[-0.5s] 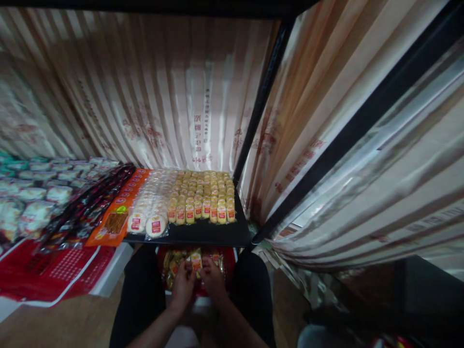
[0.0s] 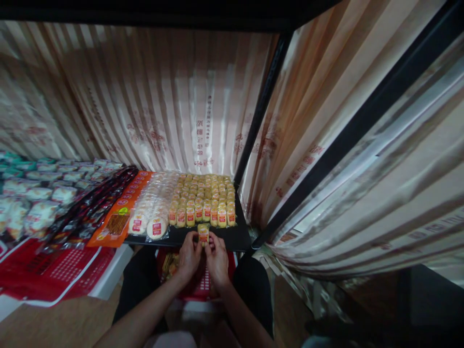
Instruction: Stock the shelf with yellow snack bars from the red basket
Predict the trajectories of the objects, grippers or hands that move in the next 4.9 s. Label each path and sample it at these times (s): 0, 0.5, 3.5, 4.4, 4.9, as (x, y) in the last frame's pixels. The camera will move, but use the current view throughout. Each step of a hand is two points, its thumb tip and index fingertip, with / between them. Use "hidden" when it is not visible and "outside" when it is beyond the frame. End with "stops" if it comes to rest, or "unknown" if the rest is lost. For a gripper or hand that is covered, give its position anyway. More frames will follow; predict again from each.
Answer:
yellow snack bar with red label: (203, 235) (206, 221) stops
yellow snack bar with red label: hidden hidden hidden (185, 269) (190, 241)
left hand: (199, 243)/(199, 237) (201, 227)/(201, 222) (181, 260)/(181, 255) (182, 272)/(180, 258) (184, 249)/(180, 233)
right hand: (208, 244)/(208, 234) (209, 232)/(210, 220) unknown

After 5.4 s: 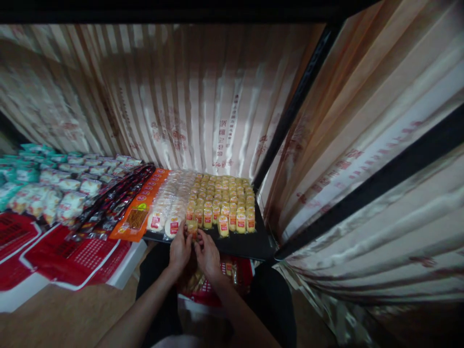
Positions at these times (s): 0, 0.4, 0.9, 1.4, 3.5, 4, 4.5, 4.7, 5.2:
yellow snack bar with red label: hidden hidden hidden hidden (197, 271) (204, 263) (217, 246) (227, 246) (215, 238)
left hand: (189, 234)/(185, 220) (187, 231)/(185, 217) (186, 237)/(189, 222) (188, 241)/(194, 228) (193, 276)/(194, 265) (199, 269)/(199, 256) (214, 253)/(212, 240) (223, 252)/(221, 240) (212, 242)/(211, 233)
right hand: (198, 244)/(197, 231) (195, 238)/(195, 224) (195, 237)/(194, 223) (196, 239)/(190, 229) (199, 278)/(202, 285) (208, 273)/(203, 264) (221, 257)/(220, 244) (230, 258)/(228, 245) (230, 248)/(229, 238)

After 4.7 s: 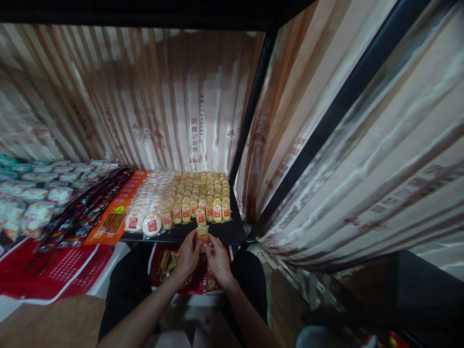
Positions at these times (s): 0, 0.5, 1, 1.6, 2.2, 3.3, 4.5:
yellow snack bar with red label: (203, 235) (192, 229) (186, 228) (186, 227) (207, 226) (203, 214) (202, 215)
left hand: (199, 240)/(197, 230) (189, 233)/(188, 225) (182, 230)/(182, 225) (183, 231)/(183, 226) (199, 229)/(202, 222) (191, 226)/(196, 218) (189, 228)/(194, 223)
right hand: (206, 244)/(204, 234) (206, 236)/(205, 227) (198, 222)/(201, 216) (196, 221)/(200, 215) (206, 235)/(208, 224) (204, 221)/(202, 221) (205, 226)/(200, 222)

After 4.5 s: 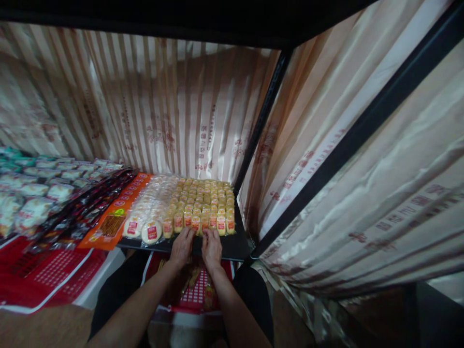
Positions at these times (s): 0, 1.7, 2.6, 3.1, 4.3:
yellow snack bar with red label: hidden hidden (197, 279) (210, 275) (215, 236)
right hand: (207, 237)/(202, 233) (196, 271)/(196, 270) (209, 286)/(202, 274) (211, 281)/(207, 270) (217, 237)/(217, 234)

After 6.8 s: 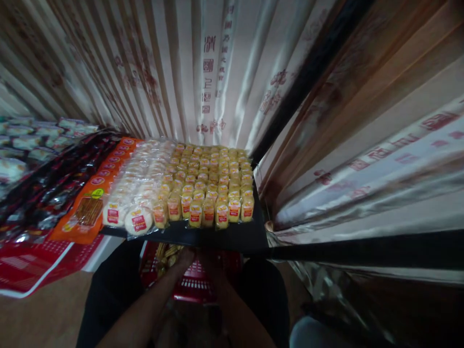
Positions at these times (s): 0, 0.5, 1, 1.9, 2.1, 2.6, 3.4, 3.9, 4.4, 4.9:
yellow snack bar with red label: hidden hidden hidden (212, 275) (217, 279) (220, 281) (203, 287) (223, 239) (249, 167) (262, 158)

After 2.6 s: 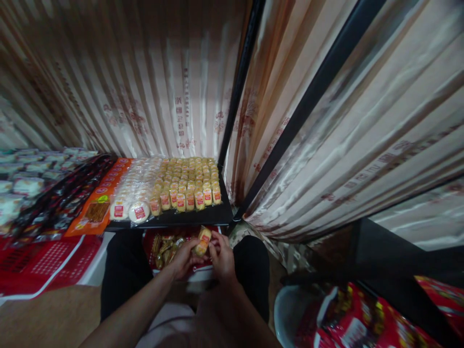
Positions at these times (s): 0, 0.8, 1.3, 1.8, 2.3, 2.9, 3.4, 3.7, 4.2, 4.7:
yellow snack bar with red label: (203, 242) (191, 242) (201, 210) (214, 166) (224, 161) (223, 165) (221, 168) stops
left hand: (202, 241)/(205, 242) (197, 234)/(196, 240) (203, 208)/(201, 206) (214, 165)/(215, 159) (222, 161)/(226, 158) (221, 164)/(225, 164) (221, 167)/(222, 167) (220, 164)/(221, 161) (217, 176)/(222, 176) (186, 234)/(192, 237)
right hand: (213, 243)/(211, 234) (199, 245)/(190, 230) (210, 212)/(213, 201) (217, 187)/(225, 182) (214, 189)/(221, 183) (214, 190)/(219, 184) (214, 190)/(219, 184) (214, 190)/(220, 184) (221, 189)/(224, 185) (215, 202)/(219, 193)

